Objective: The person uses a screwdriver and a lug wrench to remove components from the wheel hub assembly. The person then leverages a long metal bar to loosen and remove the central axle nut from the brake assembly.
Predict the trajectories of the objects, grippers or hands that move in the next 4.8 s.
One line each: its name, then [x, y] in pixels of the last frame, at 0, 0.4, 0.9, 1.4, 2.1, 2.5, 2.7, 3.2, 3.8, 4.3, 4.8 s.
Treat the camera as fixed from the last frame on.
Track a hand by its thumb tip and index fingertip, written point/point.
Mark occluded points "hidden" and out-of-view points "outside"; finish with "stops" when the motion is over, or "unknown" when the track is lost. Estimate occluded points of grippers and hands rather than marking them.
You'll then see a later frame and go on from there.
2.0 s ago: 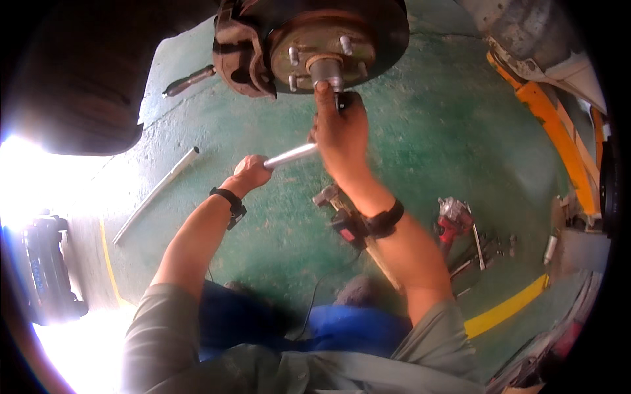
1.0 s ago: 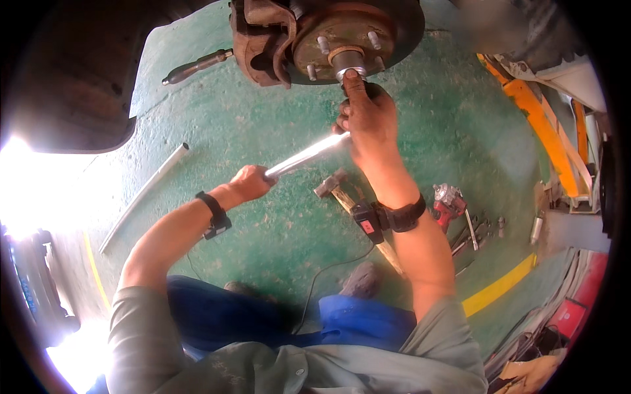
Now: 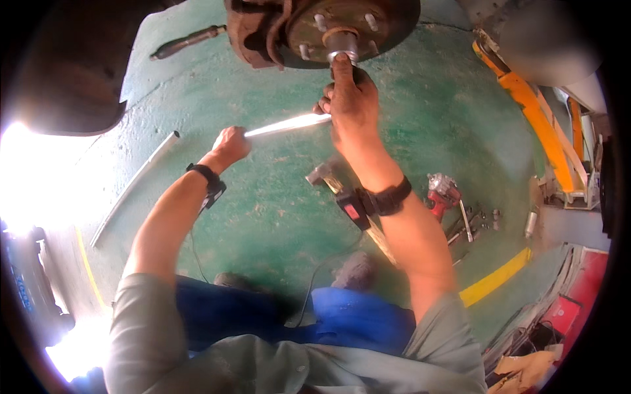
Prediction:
L-shaped chrome wrench bar: [290, 124] [293, 124] [327, 149] [288, 147] [217, 65] [262, 129] [295, 135] [300, 149] [260, 34] [256, 125] [307, 133]
large chrome socket: [341, 46] [344, 47] [364, 54] [367, 63] [336, 44] [350, 49] [356, 48] [351, 58] [349, 46] [356, 53] [352, 46]
left hand: [259, 144]/[254, 145] [256, 143]/[249, 143] [280, 183]/[264, 183] [204, 177]/[190, 178] [67, 127]/[67, 72] [153, 160]/[147, 160] [238, 167]/[232, 159] [239, 179]/[231, 178] unknown
right hand: [348, 53]/[338, 74] [348, 52]/[340, 74] [366, 66]/[359, 84] [381, 74]/[362, 88] [368, 57]/[344, 63] [369, 55]/[345, 72] [367, 53]/[352, 78] [365, 66]/[352, 90] [368, 57]/[347, 65] [374, 59]/[356, 70] [350, 53]/[347, 80]

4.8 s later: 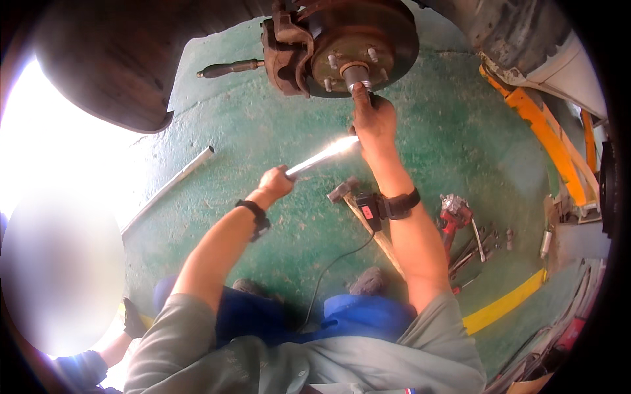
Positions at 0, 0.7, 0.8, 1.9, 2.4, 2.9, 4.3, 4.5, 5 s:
L-shaped chrome wrench bar: [322, 156] [256, 134] [263, 120] [355, 171] [294, 156] [284, 110] [313, 165] [317, 171] [279, 138]
large chrome socket: [357, 78] [355, 83] [365, 85] [396, 98] [354, 89] [359, 81] [351, 89] [355, 93] [354, 81]
left hand: [293, 175]/[287, 172] [129, 127]/[130, 116] [118, 98]/[119, 74] [317, 185]/[329, 171] [235, 175]/[222, 173] [136, 94]/[143, 45] [288, 178]/[282, 178] [276, 192]/[268, 192] [167, 145]/[168, 141]
right hand: [355, 84]/[354, 107] [372, 95]/[352, 103] [379, 95]/[359, 102] [394, 103]/[389, 120] [367, 94]/[355, 111] [371, 87]/[358, 93] [350, 95]/[349, 119] [365, 96]/[353, 118] [369, 87]/[357, 99]

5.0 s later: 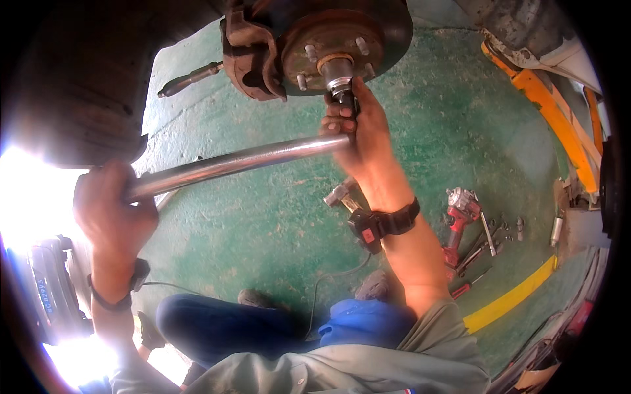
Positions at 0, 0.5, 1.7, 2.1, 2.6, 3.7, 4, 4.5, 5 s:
L-shaped chrome wrench bar: [251, 159] [331, 180] [343, 21] [259, 147] [330, 181] [290, 208] [291, 211] [287, 210] [270, 220]
large chrome socket: [338, 74] [355, 89] hidden [344, 77] [353, 99] [315, 163] [313, 163] [312, 163] [313, 172]
left hand: [134, 183]/[132, 181] [308, 200]/[300, 195] outside [99, 150]/[87, 129] [298, 203]/[294, 193] [248, 237]/[245, 231] [250, 241]/[247, 235] [245, 235]/[242, 230] [220, 236]/[214, 231]
right hand: [358, 80]/[344, 96] [355, 97]/[358, 120] [363, 80]/[349, 86] [362, 82]/[343, 90] [357, 103]/[352, 126] [343, 59]/[335, 86] [335, 64]/[351, 64] [331, 108]/[344, 116] [324, 172]/[324, 185]

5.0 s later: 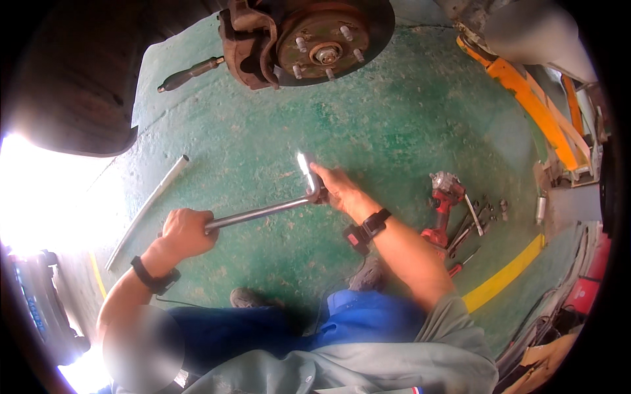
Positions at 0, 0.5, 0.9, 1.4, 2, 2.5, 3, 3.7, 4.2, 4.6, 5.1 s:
L-shaped chrome wrench bar: [262, 212] [249, 149] [222, 57] [428, 34] [258, 143] [316, 172] [268, 146] [315, 141] [300, 171] [233, 195] [235, 197]
large chrome socket: [303, 162] [334, 71] [324, 62] [337, 63] [325, 61] [347, 96] [332, 63] [335, 60] [332, 62] [335, 62] [346, 57]
left hand: [213, 229]/[206, 226] [115, 184]/[115, 147] unknown
right hand: [313, 163]/[313, 176] [350, 82]/[334, 94] [345, 67]/[334, 78] [355, 70]/[335, 72] [346, 67]/[336, 77] [348, 99]/[347, 116] [351, 65]/[338, 77] [331, 60]/[329, 81] [336, 56]/[328, 69] [334, 56]/[333, 61] [354, 42]/[339, 57]

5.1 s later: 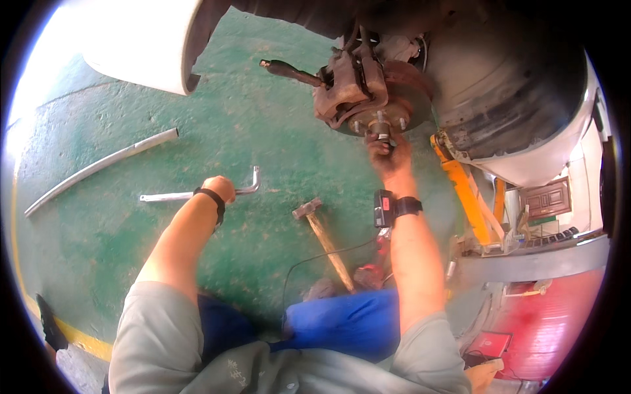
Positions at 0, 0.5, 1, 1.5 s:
left hand: [227, 200]/[225, 195] [232, 193]/[230, 189] [239, 190]/[233, 187] [241, 188]/[236, 186]

